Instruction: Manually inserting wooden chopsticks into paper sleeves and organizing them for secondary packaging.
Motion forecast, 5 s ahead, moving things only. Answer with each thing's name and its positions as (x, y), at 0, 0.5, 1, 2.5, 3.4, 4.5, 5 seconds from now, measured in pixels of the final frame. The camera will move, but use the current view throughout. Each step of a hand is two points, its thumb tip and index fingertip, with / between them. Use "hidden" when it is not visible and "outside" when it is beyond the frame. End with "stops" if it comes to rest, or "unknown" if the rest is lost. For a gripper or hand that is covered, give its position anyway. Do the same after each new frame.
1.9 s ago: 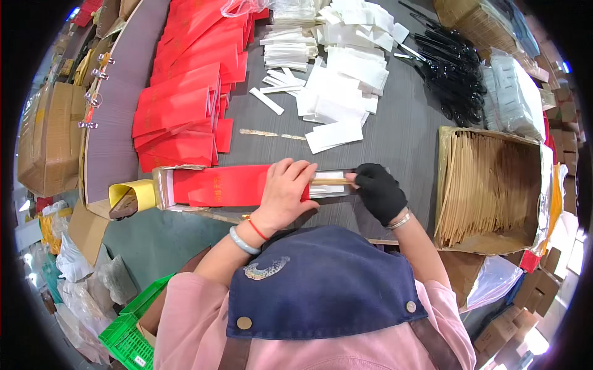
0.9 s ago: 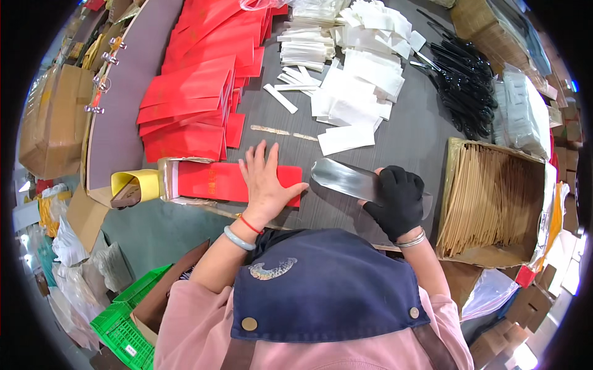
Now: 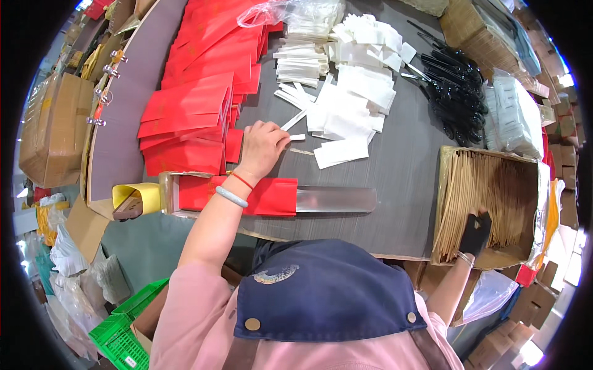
metal scoop guide: (324, 200) (324, 200) (324, 200) (357, 188) (318, 199) (331, 198) (331, 198)
red paper sleeve: (239, 195) (239, 195) (239, 195) (224, 164) (189, 95) stops
folded white napkin: hidden hidden (348, 162) (348, 162) (348, 162) (347, 179) (333, 198)
white toothpick packet: (289, 138) (286, 150) (286, 150) (286, 150) (286, 150) (336, 176) (322, 200)
left hand: (287, 142)/(285, 140) (314, 146)/(312, 143) (329, 171)/(324, 162) (281, 183)/(290, 179) (289, 183)/(273, 150) (334, 183)/(330, 170) (303, 209)/(307, 180)
right hand: (471, 212)/(479, 209) (470, 223)/(475, 221) (468, 209)/(467, 205) (355, 210)/(367, 180) (317, 211)/(323, 175) (471, 225)/(471, 226) (403, 209)/(397, 198)

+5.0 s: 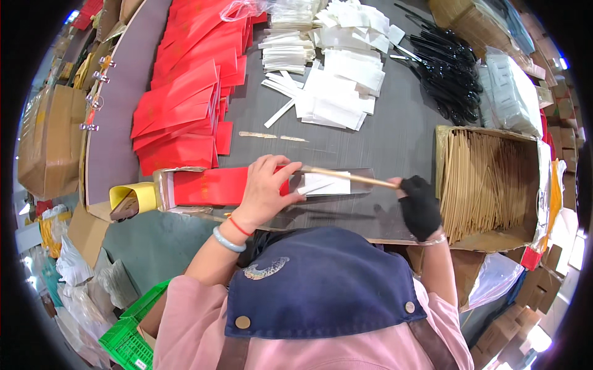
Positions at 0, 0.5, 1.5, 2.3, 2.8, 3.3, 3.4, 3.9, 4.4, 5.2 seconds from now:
metal scoop guide: (324, 184) (335, 182) (359, 183) (323, 183) (323, 183) (323, 183) (323, 183) (323, 183) (342, 183) (359, 176)
red paper sleeve: (232, 187) (248, 187) (171, 98) (171, 98) (171, 98) (171, 98) (171, 98) (171, 98) (171, 98) hidden
red paper sleeve: hidden hidden (228, 186) (228, 186) (228, 186) (228, 186) (228, 186) (228, 186) (250, 188) (170, 106)
pair of wooden chopsticks: (350, 177) (333, 177) hidden hidden hidden hidden hidden hidden hidden hidden
pair of wooden chopsticks: hidden hidden hidden hidden hidden (496, 159) (454, 134) (342, 173) (336, 181) hidden
folded white napkin: hidden hidden hidden (335, 115) (335, 115) (335, 121) (336, 119) (330, 184) (327, 186) hidden
white toothpick packet: (280, 113) (280, 113) (280, 113) (276, 111) hidden hidden hidden (316, 182) hidden hidden
left hand: (297, 197)/(299, 166) (307, 202)/(311, 165) (293, 183)/(261, 148) (266, 117)/(262, 115) (321, 119)/(323, 105) (319, 129)/(320, 117) (317, 129)/(319, 118) (306, 193)/(307, 170) (309, 204)/(316, 167) (280, 173)/(259, 138)
right hand: (401, 192)/(394, 181) (362, 178)/(360, 168) (352, 199)/(362, 168) (472, 189)/(481, 186) (470, 204)/(473, 201) (477, 187)/(476, 181) (455, 176)/(453, 171) (385, 186)/(381, 174) (369, 180)/(371, 172) (354, 193)/(366, 164)

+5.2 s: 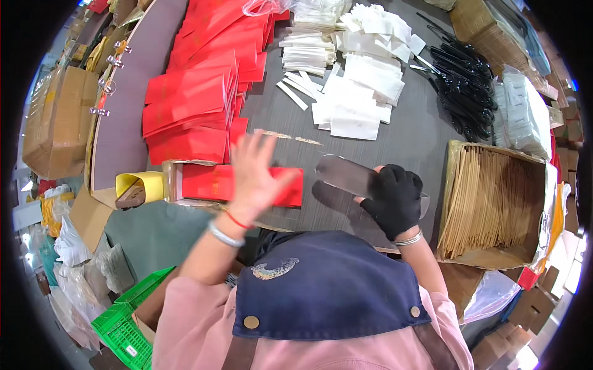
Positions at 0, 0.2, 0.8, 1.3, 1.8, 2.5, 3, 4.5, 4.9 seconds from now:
metal scoop guide: (369, 183) (367, 189) (331, 190) (331, 190) (331, 190) (331, 190) (331, 190) (374, 184) (370, 194)
red paper sleeve: (232, 183) (232, 183) (232, 183) (232, 183) (232, 183) (232, 183) (243, 183) (185, 98) (185, 98)
pair of wooden chopsticks: hidden hidden hidden hidden hidden (510, 192) (351, 190) hidden hidden
folded white napkin: (354, 129) (354, 129) (354, 129) (354, 129) (354, 152) (343, 189) (343, 189) hidden hidden
white toothpick packet: (292, 95) (292, 95) (293, 100) (340, 124) hidden hidden hidden hidden hidden
left hand: (292, 174)/(273, 138) (302, 186)/(275, 148) (297, 112)/(298, 94) (333, 131)/(330, 126) (338, 158)/(334, 149) (322, 191)/(324, 189) (297, 203)/(302, 172) (297, 185)/(286, 157) (309, 194)/(287, 158)
right hand: (364, 200)/(377, 172) (359, 205)/(370, 176) (369, 177)/(381, 151) (475, 213)/(479, 214) (472, 213)/(474, 216) (495, 223)/(497, 222) (388, 201)/(387, 190) (370, 200)/(383, 171) (363, 210)/(372, 181)

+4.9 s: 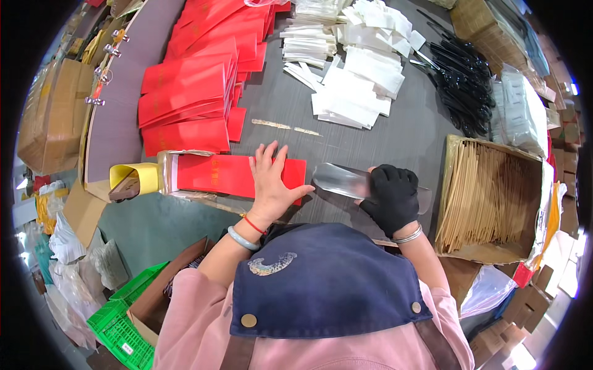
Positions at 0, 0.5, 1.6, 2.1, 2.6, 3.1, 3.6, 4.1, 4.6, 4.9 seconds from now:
metal scoop guide: (369, 187) (354, 188) (334, 180) (334, 180) (334, 180) (334, 180) (334, 180) (369, 178) (375, 164) (367, 183)
red paper sleeve: (241, 175) (241, 175) (241, 175) (241, 175) (241, 175) (241, 175) (241, 175) (264, 174) (183, 90) (188, 82)
pair of wooden chopsticks: hidden hidden hidden hidden (524, 197) (429, 150) (350, 184) hidden hidden hidden
folded white napkin: hidden hidden (348, 110) (348, 110) (348, 110) (348, 108) (341, 182) hidden hidden hidden
white toothpick packet: hidden hidden (297, 107) (293, 116) (313, 107) (319, 149) (324, 190) hidden hidden hidden
white toothpick packet: hidden hidden (294, 101) (284, 109) stops
left hand: (307, 186)/(285, 150) (306, 183)/(280, 144) (286, 109)/(284, 104) (278, 109)/(276, 108) (301, 111)/(301, 104) (325, 124)/(327, 109) (303, 194)/(305, 160) (321, 193)/(332, 161) (241, 113)/(248, 94) (303, 186)/(278, 145)
right hand: (362, 202)/(371, 173) (343, 203)/(351, 172) (468, 211)/(473, 211) (471, 211)/(473, 214) (503, 213)/(501, 208) (414, 178)/(410, 171) (388, 192)/(383, 183) (333, 185)/(336, 170) (371, 184)/(388, 157) (358, 201)/(371, 171)

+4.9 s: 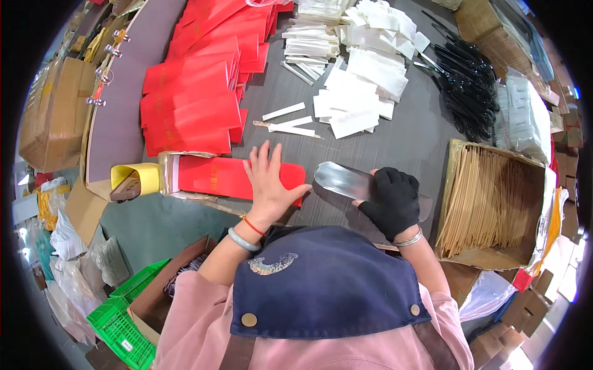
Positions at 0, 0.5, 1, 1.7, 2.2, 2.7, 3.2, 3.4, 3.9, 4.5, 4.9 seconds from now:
metal scoop guide: (369, 187) (324, 185) (338, 186) (338, 186) (338, 186) (338, 186) (346, 184) (348, 183) (349, 178) (364, 174) (372, 182)
red paper sleeve: (240, 178) (240, 178) (240, 178) (240, 178) (240, 178) (246, 176) (254, 177) (255, 177) (260, 175) (250, 166) (180, 108)
pair of wooden chopsticks: hidden hidden hidden (519, 200) (358, 153) (336, 183) (343, 180) (344, 180) (336, 178) hidden hidden
folded white napkin: (355, 124) (355, 124) (355, 124) (349, 132) (340, 186) (326, 187) hidden hidden hidden hidden hidden
white toothpick packet: (295, 130) (295, 130) (343, 122) hidden hidden (341, 135) stops
left hand: (305, 188)/(280, 147) (300, 162)/(291, 132) (335, 130)/(331, 125) (333, 136)/(328, 131) (320, 189)/(324, 174) (305, 200)/(312, 167) (313, 198)/(323, 162) (314, 197)/(325, 161) (317, 194)/(328, 159) (315, 176)/(323, 169) (286, 165)/(278, 137)
right hand: (359, 205)/(373, 175) (322, 198)/(330, 160) (471, 216)/(478, 215) (481, 212)/(476, 205) (393, 183)/(390, 174) (370, 193)/(366, 179) (369, 187)/(371, 179) (376, 180)/(379, 173) (355, 171)/(357, 166) (369, 192)/(382, 157) (374, 201)/(389, 171)

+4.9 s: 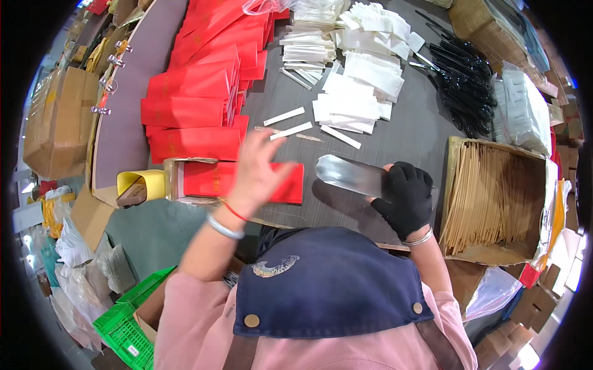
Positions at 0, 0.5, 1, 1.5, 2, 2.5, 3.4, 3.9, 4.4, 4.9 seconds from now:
metal scoop guide: (371, 180) (354, 189) (360, 188) (325, 184) stops
red paper sleeve: (183, 112) (183, 112) (183, 112) (183, 112) (199, 112) (217, 111) (218, 111) (235, 116) (245, 113) (153, 53)
white toothpick packet: (341, 137) (341, 137) (341, 137) (341, 137) (349, 133) (305, 120) (293, 126) (286, 122) hidden hidden
left hand: (288, 167)/(278, 140) (307, 186)/(281, 148) (307, 185)/(280, 147) (233, 133)/(226, 114) (199, 98)/(200, 93) (240, 137)/(244, 72) (238, 134)/(231, 57) (252, 137)/(256, 58) (260, 137)/(267, 55) (192, 78)/(153, 23)
right hand: (376, 200)/(388, 170) (352, 207)/(362, 177) (364, 205)/(375, 176) (362, 148)/(370, 135) (365, 145)/(368, 143) (347, 132)/(343, 125) (346, 137)/(342, 129) (303, 128)/(304, 116) (310, 117)/(315, 104) (388, 130)/(390, 122)

